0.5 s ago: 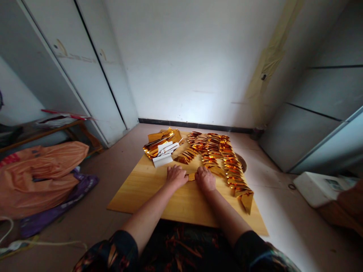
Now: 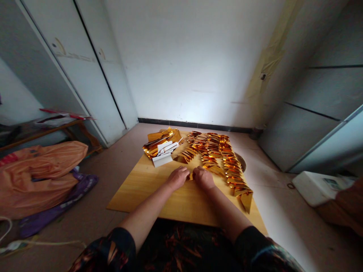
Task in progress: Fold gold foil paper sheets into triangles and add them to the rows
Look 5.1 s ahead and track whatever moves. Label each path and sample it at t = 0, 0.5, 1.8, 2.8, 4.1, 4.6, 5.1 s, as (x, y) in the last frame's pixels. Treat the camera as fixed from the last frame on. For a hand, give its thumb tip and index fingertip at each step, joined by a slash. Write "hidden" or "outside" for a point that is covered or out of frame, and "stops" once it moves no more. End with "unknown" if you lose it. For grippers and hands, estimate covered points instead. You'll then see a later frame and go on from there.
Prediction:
left hand: (186, 175)/(188, 179) (185, 178)/(188, 179) (179, 184)/(184, 184) (181, 180)/(185, 170) (184, 171)/(184, 168) (186, 171)/(187, 171) (189, 172)/(188, 169)
right hand: (195, 174)/(194, 175) (193, 178)/(195, 176) (200, 176)/(196, 177) (199, 178)/(196, 178) (193, 176)/(191, 173) (194, 172)/(196, 161) (192, 169)/(192, 170)

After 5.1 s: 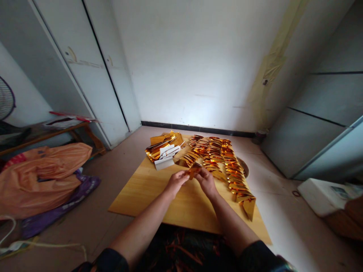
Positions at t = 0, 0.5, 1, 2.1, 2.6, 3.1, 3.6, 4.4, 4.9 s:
gold foil paper sheet with white back: (192, 173) (191, 182) (191, 182) (192, 179) (191, 177) stops
left hand: (190, 176)/(190, 173) (189, 182)/(188, 175) (186, 185)/(189, 176) (184, 179)/(185, 175) (183, 177)/(185, 172) (184, 180)/(190, 174) (185, 183)/(188, 181) (185, 175)/(183, 178) (185, 175)/(183, 177)
right hand: (194, 173)/(193, 174) (195, 181)/(194, 182) (197, 186)/(193, 177) (201, 180)/(198, 176) (197, 183)/(193, 182) (196, 181)/(193, 173) (194, 184)/(193, 183) (199, 178)/(200, 181) (199, 177)/(201, 178)

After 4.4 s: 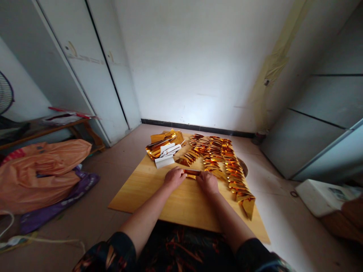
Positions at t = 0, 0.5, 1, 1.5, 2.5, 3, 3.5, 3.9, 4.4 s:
left hand: (185, 174)/(183, 177) (185, 174)/(183, 175) (185, 173)/(185, 172) (184, 178)/(186, 181) (183, 181)/(187, 181) (183, 181)/(187, 181) (179, 179)/(185, 179) (177, 180)/(182, 181) (177, 181)/(183, 179)
right hand: (199, 176)/(200, 180) (199, 176)/(200, 177) (199, 176)/(200, 174) (198, 176)/(197, 177) (199, 179)/(198, 177) (206, 175)/(203, 175) (190, 175)/(187, 174) (186, 177)/(187, 174) (186, 177)/(187, 174)

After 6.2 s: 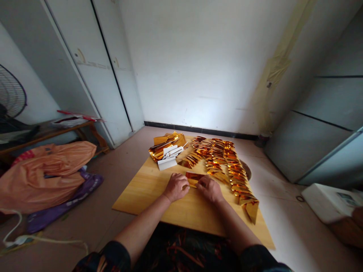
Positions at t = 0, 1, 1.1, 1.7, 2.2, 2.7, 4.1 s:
gold foil paper sheet with white back: (192, 180) (193, 178) (193, 178) (193, 180) (194, 183) (194, 183) (192, 188)
right hand: (198, 184)/(199, 186) (204, 186)/(198, 182) (204, 186)/(199, 183) (203, 186)/(200, 188) (206, 185)/(200, 185) (204, 179)/(203, 171) (195, 186)/(194, 187)

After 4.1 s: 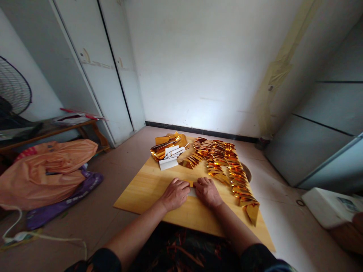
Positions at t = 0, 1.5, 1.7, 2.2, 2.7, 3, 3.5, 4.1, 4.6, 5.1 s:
right hand: (196, 187)/(194, 187) (199, 193)/(197, 193) (198, 190)/(197, 192) (197, 187)/(198, 190) (197, 188)/(198, 189) (198, 188)/(198, 190) (200, 188)/(198, 188) (206, 188)/(200, 187) (201, 191)/(199, 191) (199, 191)/(199, 192)

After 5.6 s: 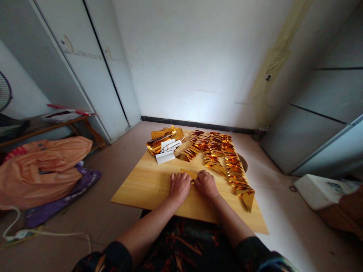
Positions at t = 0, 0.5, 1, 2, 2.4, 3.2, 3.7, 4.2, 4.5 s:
left hand: (189, 180)/(190, 182) (189, 182)/(192, 181) (189, 182)/(192, 182) (188, 188)/(190, 184) (190, 183)/(189, 184) (188, 183)/(190, 184) (186, 186)/(191, 184) stops

